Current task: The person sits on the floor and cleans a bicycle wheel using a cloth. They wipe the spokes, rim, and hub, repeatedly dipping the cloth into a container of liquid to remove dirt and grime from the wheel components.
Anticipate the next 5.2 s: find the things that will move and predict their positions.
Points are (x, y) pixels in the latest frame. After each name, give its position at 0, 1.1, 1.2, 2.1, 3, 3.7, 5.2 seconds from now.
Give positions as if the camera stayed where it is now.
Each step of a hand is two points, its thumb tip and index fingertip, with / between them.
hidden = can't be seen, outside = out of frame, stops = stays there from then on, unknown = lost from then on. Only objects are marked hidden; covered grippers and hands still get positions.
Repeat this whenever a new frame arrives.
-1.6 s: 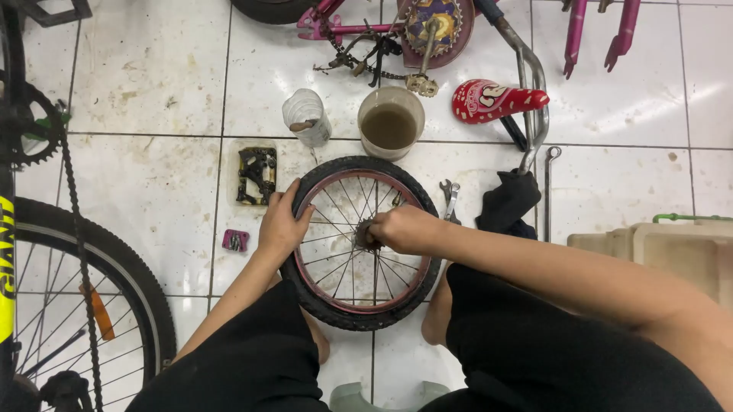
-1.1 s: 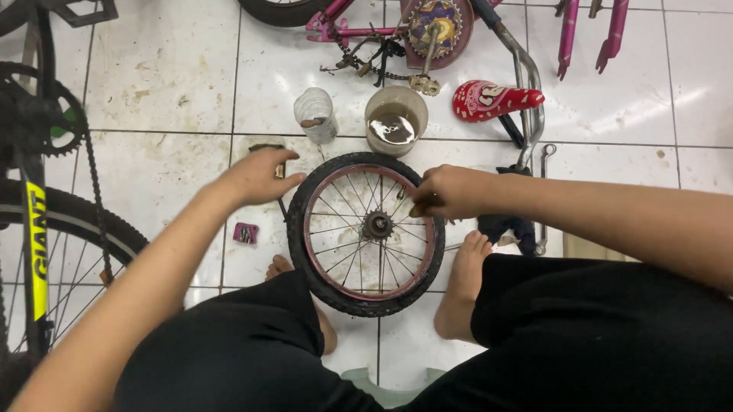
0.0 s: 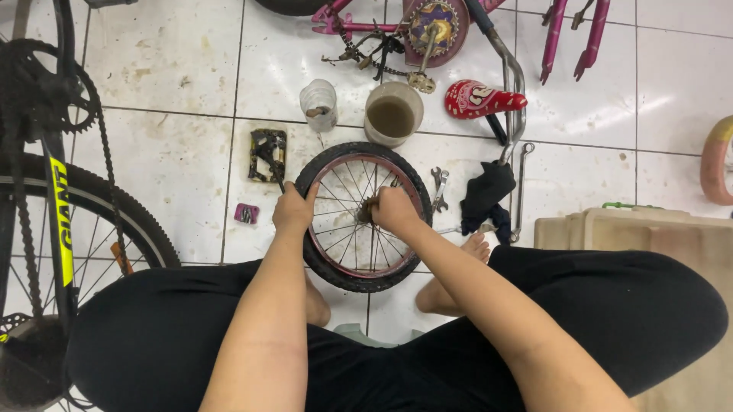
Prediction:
small brown cleaning brush: (369, 208) (369, 217) (370, 217) (371, 212) (367, 215) (390, 221) (339, 256)
left hand: (313, 184)/(292, 193) (315, 182)/(297, 193) (315, 184)/(296, 195) (314, 184)/(294, 194) (312, 185)/(294, 196) (309, 186)/(294, 198) (291, 174)/(289, 189)
right hand: (376, 206)/(382, 205) (379, 216)/(382, 214) (381, 216)/(383, 213) (380, 206)/(384, 209) (373, 215)/(370, 210) (391, 226)/(393, 222) (346, 263)/(343, 257)

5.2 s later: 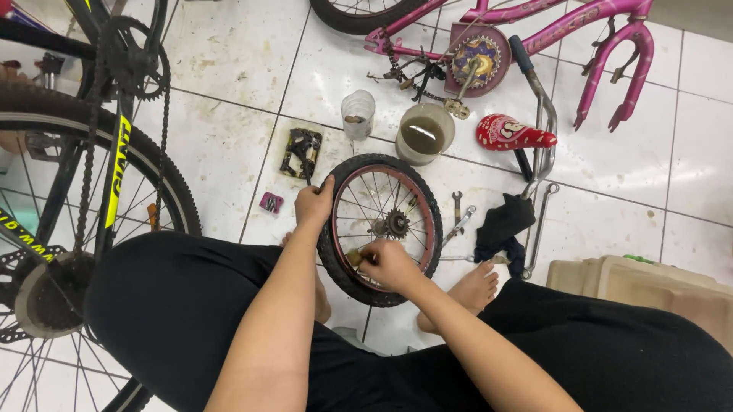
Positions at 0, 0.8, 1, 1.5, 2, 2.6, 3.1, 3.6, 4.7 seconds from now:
small brown cleaning brush: (359, 257) (376, 288) (368, 279) (413, 274) (440, 248) (428, 209) (366, 175) (351, 180) (321, 237)
left hand: (328, 178)/(323, 193) (343, 189)/(325, 200) (342, 195)/(325, 204) (341, 198)/(324, 210) (340, 194)/(324, 204) (379, 138)/(365, 109) (359, 141)/(357, 116) (352, 139)/(349, 113) (345, 137)/(344, 114)
right hand: (364, 266)/(362, 260) (381, 293)/(379, 287) (371, 289)/(369, 279) (413, 285)/(412, 282) (444, 258)/(444, 254) (431, 215)/(430, 207) (369, 180)/(368, 173) (355, 190)/(349, 182) (332, 241)/(330, 239)

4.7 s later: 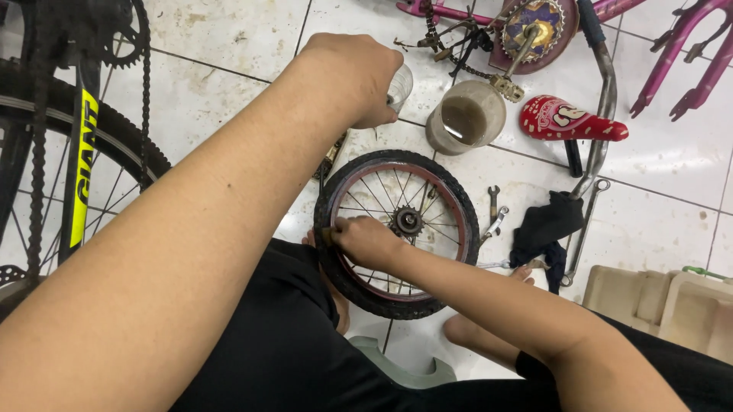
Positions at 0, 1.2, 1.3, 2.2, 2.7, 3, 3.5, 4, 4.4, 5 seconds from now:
small brown cleaning brush: (330, 235) (421, 179) (431, 184) (456, 284) (455, 285) (464, 266) (471, 222) (456, 229) (441, 162) (391, 163)
left hand: (375, 116)/(373, 81) (344, 95)/(334, 41) (340, 93)/(333, 40) (337, 99)/(330, 43) (332, 102)/(324, 45) (331, 102)/(321, 46) (340, 154)/(328, 122) (330, 194)/(319, 181) (342, 189)/(327, 171) (350, 201)/(334, 186)
right hand: (343, 241)/(341, 237) (427, 183)/(417, 174) (438, 194)/(428, 177) (465, 294)/(454, 288) (460, 295)/(454, 286) (470, 270)/(471, 265) (479, 230)/(479, 221) (460, 239)/(456, 230) (439, 174)/(440, 163) (393, 162)/(394, 151)

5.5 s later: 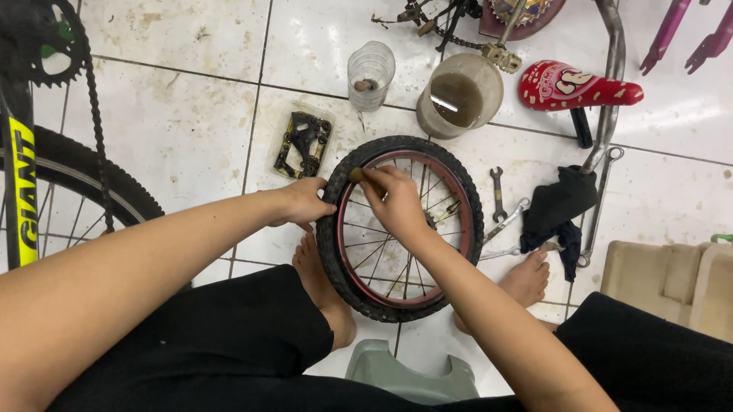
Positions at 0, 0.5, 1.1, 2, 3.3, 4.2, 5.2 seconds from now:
small brown cleaning brush: (363, 179) (349, 203) (372, 290) (403, 302) (435, 162) (421, 326) (403, 161)
left hand: (338, 207)/(325, 189) (334, 202)/(322, 181) (335, 205)/(319, 180) (338, 195)/(326, 175) (328, 221)/(320, 184) (321, 216)/(320, 180) (326, 223)/(316, 176)
right hand: (363, 183)/(361, 173) (352, 210)/(347, 200) (381, 293)/(371, 290) (405, 306)/(400, 301) (437, 167)/(431, 161) (430, 329)/(427, 329) (395, 161)/(395, 157)

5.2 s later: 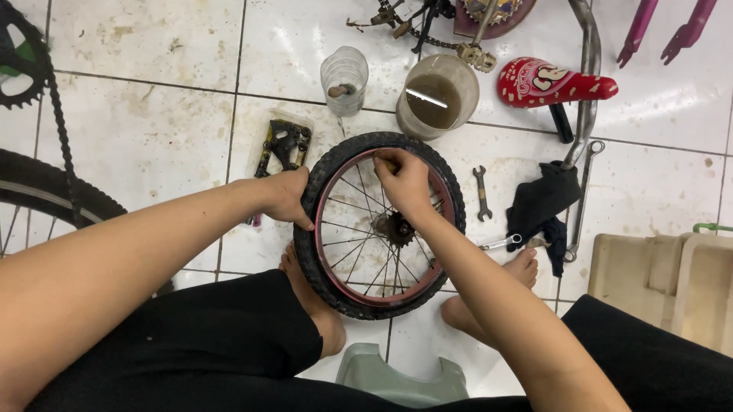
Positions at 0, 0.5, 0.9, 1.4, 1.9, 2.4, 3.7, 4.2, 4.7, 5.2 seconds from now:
small brown cleaning brush: (386, 162) (327, 200) (356, 301) (431, 218) (432, 172) (450, 255) (418, 278) (396, 294) (393, 300) (384, 298)
right hand: (377, 163)/(378, 159) (324, 209)/(323, 203) (362, 307)/(355, 309) (434, 230)/(432, 221) (434, 180)/(427, 176) (448, 271)/(449, 260) (426, 285)/(420, 274) (397, 305)/(396, 293) (397, 301)/(398, 298) (383, 306)/(381, 301)

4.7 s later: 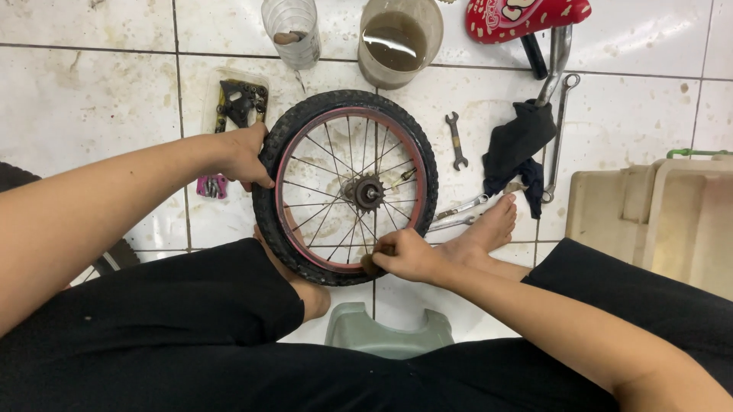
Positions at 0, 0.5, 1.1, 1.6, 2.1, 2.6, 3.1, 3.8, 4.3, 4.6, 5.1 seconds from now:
small brown cleaning brush: (373, 261) (364, 259) (345, 254) (319, 234) (310, 213) (313, 188) (302, 181) (312, 148) (335, 135) (319, 131) (352, 122)
right hand: (378, 261)/(379, 258) (363, 267)/(362, 263) (347, 262)/(347, 255) (320, 236)/(318, 228) (312, 220)/(314, 213) (316, 189)/(314, 186) (304, 184)/(302, 180) (312, 149)/(319, 149) (341, 132)/(341, 133) (323, 128)/(320, 128) (346, 125)/(354, 132)

